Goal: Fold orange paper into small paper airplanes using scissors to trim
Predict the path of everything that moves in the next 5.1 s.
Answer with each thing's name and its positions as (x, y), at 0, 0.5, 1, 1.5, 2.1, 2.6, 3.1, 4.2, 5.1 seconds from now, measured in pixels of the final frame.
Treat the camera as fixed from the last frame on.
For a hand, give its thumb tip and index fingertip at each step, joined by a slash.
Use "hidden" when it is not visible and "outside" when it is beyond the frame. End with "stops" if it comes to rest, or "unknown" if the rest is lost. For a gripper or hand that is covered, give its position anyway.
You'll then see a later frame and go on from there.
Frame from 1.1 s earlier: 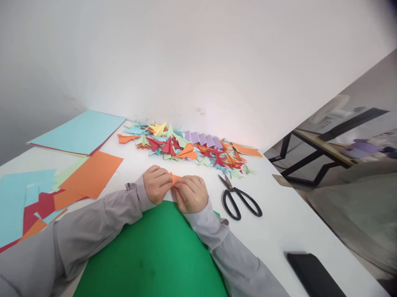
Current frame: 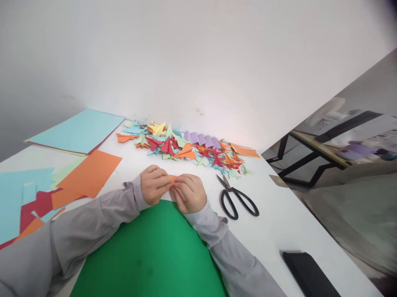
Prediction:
small folded orange paper: (172, 179) (174, 179) (172, 177) (173, 180) (172, 180) (172, 178) (175, 178) (166, 171) (175, 178)
left hand: (170, 184)/(172, 188) (169, 181)/(172, 182) (169, 181)/(171, 186) (169, 184)/(173, 185) (169, 181)/(168, 185) (169, 181)/(167, 185) (171, 184)/(172, 184) (162, 168)/(162, 170) (168, 173)/(164, 170)
right hand: (176, 187)/(173, 186) (178, 183)/(178, 188) (176, 186)/(172, 187) (180, 186)/(173, 187) (179, 186)/(172, 187) (178, 185)/(175, 183) (181, 184)/(176, 184) (186, 178)/(184, 177) (180, 178)/(182, 182)

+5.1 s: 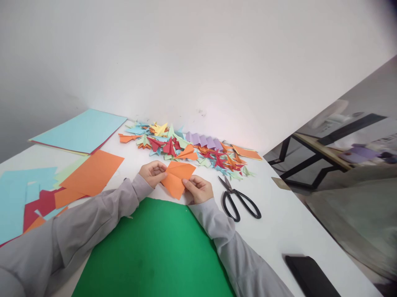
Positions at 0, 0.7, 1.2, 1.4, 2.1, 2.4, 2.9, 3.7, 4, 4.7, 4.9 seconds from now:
small folded orange paper: (177, 178) (180, 179) (182, 175) (181, 173) (178, 179) (178, 186) (177, 187) stops
left hand: (170, 174)/(165, 170) (172, 179)/(174, 167) (175, 185)/(176, 177) (175, 179)/(175, 176) (176, 175)/(170, 174) (177, 180)/(172, 179) (177, 181)/(174, 181) (177, 183)/(176, 184) (178, 184)/(177, 181) (177, 185)/(173, 187) (177, 184)/(173, 187)

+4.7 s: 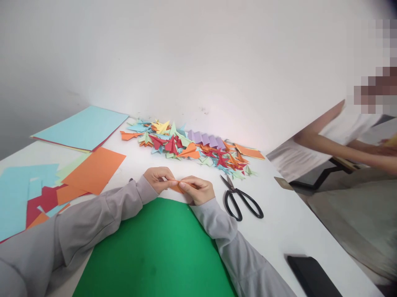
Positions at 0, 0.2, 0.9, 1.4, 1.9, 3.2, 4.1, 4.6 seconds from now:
small folded orange paper: (178, 186) (177, 187) (180, 185) (179, 185) (178, 186) (180, 202) stops
left hand: (179, 183)/(175, 185) (179, 182)/(175, 186) (178, 179)/(178, 179) (178, 179)/(178, 179) (176, 178)/(175, 179) (184, 192)/(178, 189) stops
right hand: (179, 183)/(179, 183) (179, 183)/(179, 183) (181, 181)/(182, 180) (181, 181)/(181, 180) (180, 183)/(181, 182) (178, 187)/(180, 196) (179, 180)/(183, 194) (178, 181)/(185, 195)

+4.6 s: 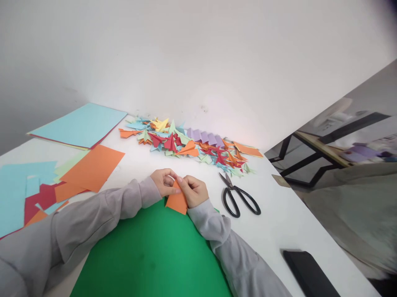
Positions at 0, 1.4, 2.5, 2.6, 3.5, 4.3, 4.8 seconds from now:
small folded orange paper: (177, 198) (179, 190) (186, 181) (184, 179) (178, 175) stops
left hand: (182, 192)/(176, 181) (182, 184)/(176, 177) (180, 182)/(172, 179) (177, 177)/(169, 174) (171, 169)/(160, 167) (175, 177)/(170, 176) (173, 177)/(172, 177)
right hand: (177, 178)/(184, 192) (185, 171)/(187, 186) (194, 167)/(193, 181) (193, 167)/(191, 179) (181, 175)/(184, 181) (181, 179)/(183, 176) (181, 178)/(183, 175)

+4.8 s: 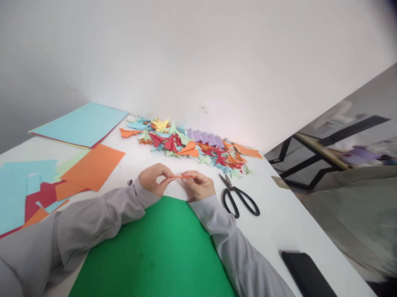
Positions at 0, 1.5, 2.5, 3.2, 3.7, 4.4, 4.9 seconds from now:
small folded orange paper: (177, 177) (178, 178) (180, 176) (178, 179) (177, 182) (179, 190) (178, 188)
left hand: (173, 177)/(173, 177) (170, 174)/(169, 174) (173, 176)/(170, 170) (172, 177)/(171, 175) (175, 182)/(173, 179) (179, 185)/(173, 173) (179, 185)/(175, 175)
right hand: (182, 178)/(184, 175) (181, 178)/(184, 175) (182, 179)/(183, 176) (180, 181)/(182, 177) (178, 184)/(180, 182) (182, 176)/(181, 180) (178, 181)/(179, 186)

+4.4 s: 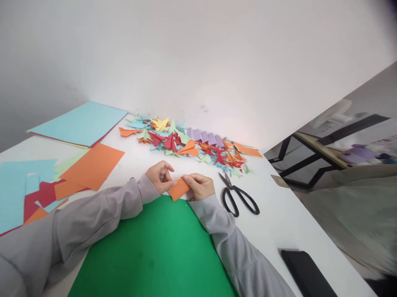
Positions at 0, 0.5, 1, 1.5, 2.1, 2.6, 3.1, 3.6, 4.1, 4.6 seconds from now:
small folded orange paper: (179, 189) (178, 187) (177, 188) (175, 190) (179, 183) (181, 182) (174, 186) (169, 184) (181, 177) (182, 177)
left hand: (179, 184)/(172, 173) (179, 184)/(175, 174) (180, 186)/(174, 174) (179, 185)/(176, 176) (180, 179)/(176, 174) (179, 177)/(175, 173) (178, 178)/(174, 170) (175, 174)/(166, 169) (177, 175)/(175, 165) (176, 180)/(174, 167)
right hand: (182, 175)/(181, 179) (178, 180)/(179, 185) (179, 178)/(181, 185) (176, 179)/(182, 188) (188, 169)/(188, 182) (190, 168)/(189, 183) (177, 179)/(180, 190) (173, 182)/(178, 193) (189, 170)/(189, 183) (190, 170)/(188, 180)

